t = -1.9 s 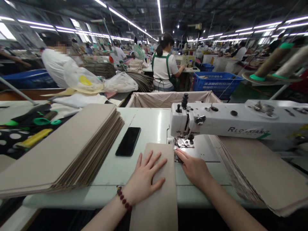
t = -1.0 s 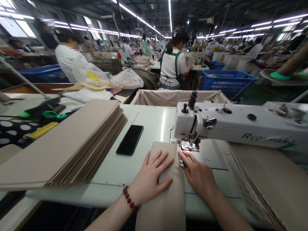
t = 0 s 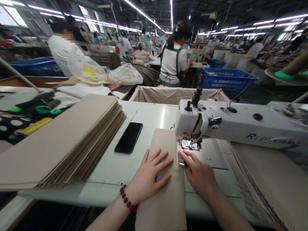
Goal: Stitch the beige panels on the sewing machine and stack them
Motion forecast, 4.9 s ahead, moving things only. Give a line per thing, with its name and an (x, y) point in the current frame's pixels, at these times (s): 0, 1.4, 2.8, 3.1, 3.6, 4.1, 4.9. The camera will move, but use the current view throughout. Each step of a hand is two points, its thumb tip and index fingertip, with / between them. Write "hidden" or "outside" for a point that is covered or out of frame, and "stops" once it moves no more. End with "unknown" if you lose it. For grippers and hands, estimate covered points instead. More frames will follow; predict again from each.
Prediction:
beige panel: (162, 168) (165, 133) (165, 122) (165, 122) (166, 122) (162, 133) (148, 208)
thread snips: (184, 164) (184, 164) (186, 164) (186, 165) (186, 165) (184, 165) outside
left hand: (169, 175)/(174, 160) (172, 175)/(176, 157) (175, 158)/(177, 143) unknown
right hand: (190, 167)/(180, 151) (190, 166)/(180, 151) (189, 165)/(181, 152) (189, 165)/(181, 152) (188, 165)/(181, 152) (189, 166)/(182, 153) outside/(158, 225)

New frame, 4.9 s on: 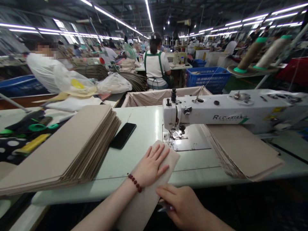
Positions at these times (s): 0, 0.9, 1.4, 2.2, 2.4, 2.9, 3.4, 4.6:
beige panel: (148, 183) (149, 180) (150, 178) (62, 133) (67, 137) (75, 135) stops
beige panel: (241, 146) (241, 146) (241, 146) (241, 146) (239, 149) (234, 159) (224, 177) (155, 171)
thread snips: (165, 207) (196, 189) (201, 192) hidden hidden hidden hidden (174, 150)
left hand: (168, 167)/(170, 150) (188, 185)/(191, 185) (172, 183)/(172, 183) (51, 114)/(53, 122) (66, 119)/(59, 128) (104, 132)/(103, 123) (206, 161)/(209, 155) (158, 170)/(162, 152)
right hand: (166, 206)/(158, 194) (198, 195)/(199, 197) (196, 192)/(196, 195) unknown

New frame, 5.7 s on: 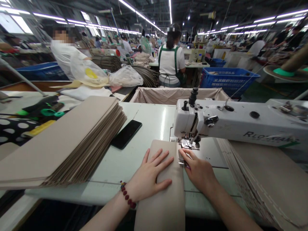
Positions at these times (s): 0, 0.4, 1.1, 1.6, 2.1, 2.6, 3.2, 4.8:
beige panel: (162, 181) (162, 180) (163, 169) (165, 153) (166, 141) (165, 133) hidden hidden
left hand: (170, 181)/(175, 158) (169, 179)/(174, 158) (169, 179)/(174, 159) (169, 178)/(174, 159) (169, 178)/(175, 160) (172, 174)/(178, 156) unknown

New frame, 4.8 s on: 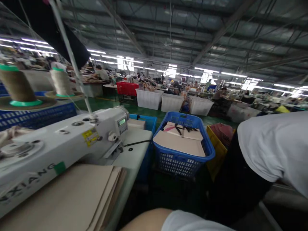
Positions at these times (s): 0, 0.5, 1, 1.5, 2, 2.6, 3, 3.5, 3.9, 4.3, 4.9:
beige panel: (65, 199) (65, 199) (65, 199) (65, 199) (65, 199) (65, 199) (65, 199) (65, 199) (87, 200) (77, 204) (72, 202)
thread snips: hidden hidden outside outside outside outside outside outside outside (94, 225) (107, 207)

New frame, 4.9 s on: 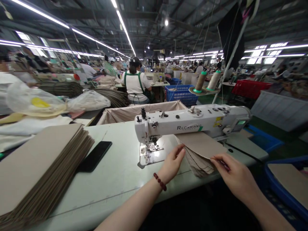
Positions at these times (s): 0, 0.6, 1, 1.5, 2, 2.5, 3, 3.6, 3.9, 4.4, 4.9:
beige panel: (201, 144) (172, 187) (129, 199) (131, 192) (134, 190) (135, 188) (135, 185) (135, 179) (135, 172) (136, 160) (134, 150)
thread snips: (223, 164) (178, 169) (154, 171) stops
left hand: (185, 150)/(185, 145) (164, 181)/(167, 175) (119, 197)/(117, 177) (135, 183)/(135, 167) (140, 177)/(141, 161) unknown
right hand: (215, 165)/(212, 163) (193, 150)/(189, 144) (160, 170)/(150, 161) (156, 168)/(146, 161) stops

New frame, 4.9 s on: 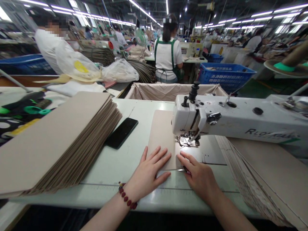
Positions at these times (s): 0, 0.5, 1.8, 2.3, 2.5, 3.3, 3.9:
beige panel: (163, 137) (162, 127) (162, 120) (162, 121) (162, 121) (155, 186) (158, 185)
thread snips: (184, 170) (185, 170) (185, 170) (186, 170) (185, 169) (225, 215) (217, 220)
left hand: (169, 173)/(172, 155) (172, 168)/(175, 150) (174, 157)/(176, 141) (173, 158)/(175, 141) (173, 157)/(171, 138) (149, 191)/(171, 179) (157, 188)/(176, 179)
right hand: (189, 170)/(178, 155) (189, 170)/(178, 155) (188, 170)/(178, 156) (187, 169)/(178, 156) (187, 169)/(178, 157) (226, 223)/(223, 226) (217, 227)/outside

